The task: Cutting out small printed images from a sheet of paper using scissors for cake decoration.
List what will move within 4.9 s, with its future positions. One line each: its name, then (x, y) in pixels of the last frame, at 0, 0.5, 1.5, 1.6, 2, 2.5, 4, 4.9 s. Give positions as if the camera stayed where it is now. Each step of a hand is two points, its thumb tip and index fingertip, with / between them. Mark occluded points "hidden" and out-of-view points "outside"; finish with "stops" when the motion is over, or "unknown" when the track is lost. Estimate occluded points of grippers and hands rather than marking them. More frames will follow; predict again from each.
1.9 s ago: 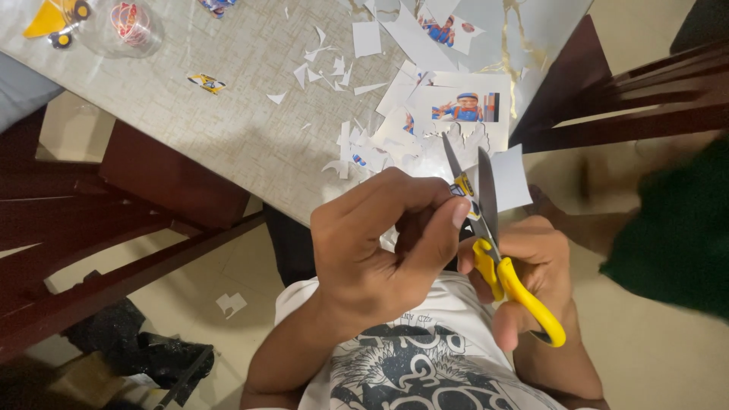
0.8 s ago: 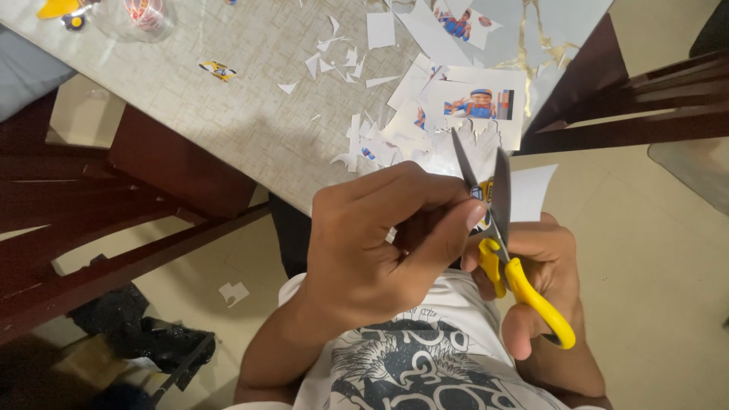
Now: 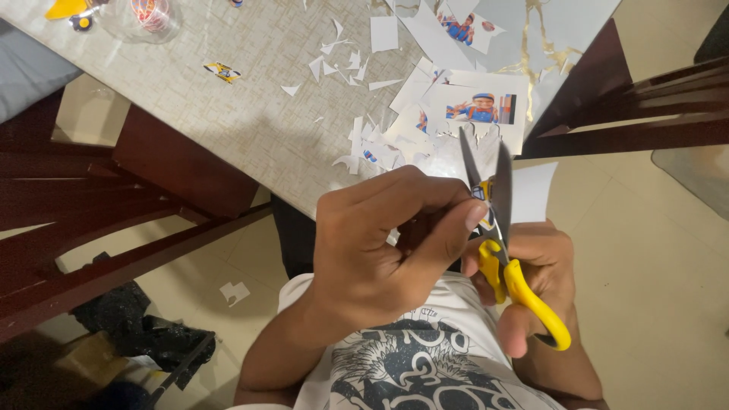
yellow-handled scissors: (501, 248) (498, 255) (501, 260) (501, 260) (502, 263) (501, 264) (492, 255) (478, 243)
small yellow vehicle print on white paper: (483, 199) (486, 212) (492, 217) (492, 217) (485, 223) (479, 228) (467, 223) (452, 215)
left hand: (477, 210)/(469, 204) (475, 198)/(455, 194) (477, 205)/(461, 209) (477, 207)/(459, 210) (476, 216)/(463, 212) (469, 217)/(459, 213) (456, 210)/(443, 213) (440, 199)/(431, 200)
right hand: (530, 348)/(472, 261) (530, 352)/(468, 274) (528, 356)/(470, 278) (525, 356)/(469, 277) (528, 368)/(472, 276) (515, 366)/(479, 277) (506, 349)/(474, 274) (473, 323)/(467, 268)

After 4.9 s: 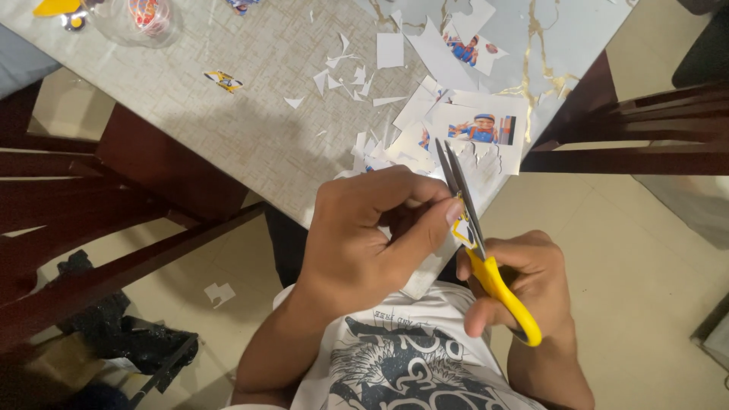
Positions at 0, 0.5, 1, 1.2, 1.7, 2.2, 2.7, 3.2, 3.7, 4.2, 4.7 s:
yellow-handled scissors: (480, 251) (469, 152) (383, 150) (363, 151) (512, 172) (575, 180) (396, 141) (402, 142) (374, 192) (330, 185) (422, 179)
small yellow vehicle print on white paper: (461, 224) (411, 173) (360, 177) (309, 184) (394, 183) (508, 182) (359, 170) (374, 166) hidden hidden hidden
left hand: (450, 208)/(441, 209) (399, 158)/(395, 157) unknown
right hand: (475, 330)/(467, 275) (428, 179)/(435, 155) (376, 183)/(365, 150) (373, 202)/(363, 163) (472, 189)/(486, 167) (525, 184)/(541, 180) (379, 178)/(382, 149) (376, 174)/(381, 139) (408, 219)/(392, 170) (365, 209)/(358, 184) (424, 190)/(422, 157)

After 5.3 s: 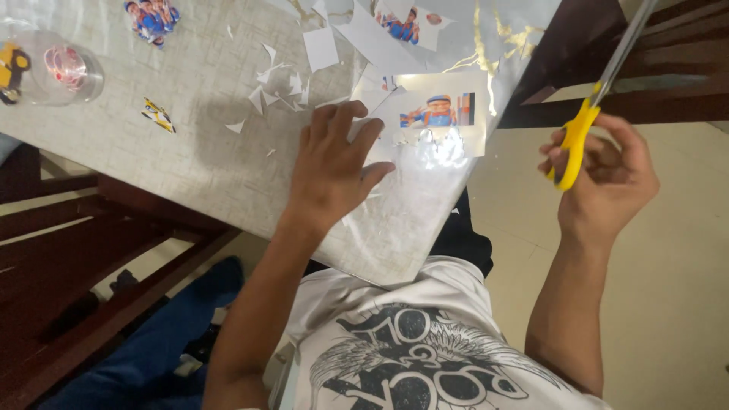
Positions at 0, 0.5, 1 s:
yellow-handled scissors: (589, 112) (577, 93) (516, 102)
white paper scraps with blue print: (362, 166) (361, 177) (342, 157)
left hand: (386, 171)/(377, 126) (372, 148)/(365, 141) (402, 32)/outside
right hand: (556, 140)/(590, 118) (548, 125)/(577, 103) (500, 143)/(522, 112)

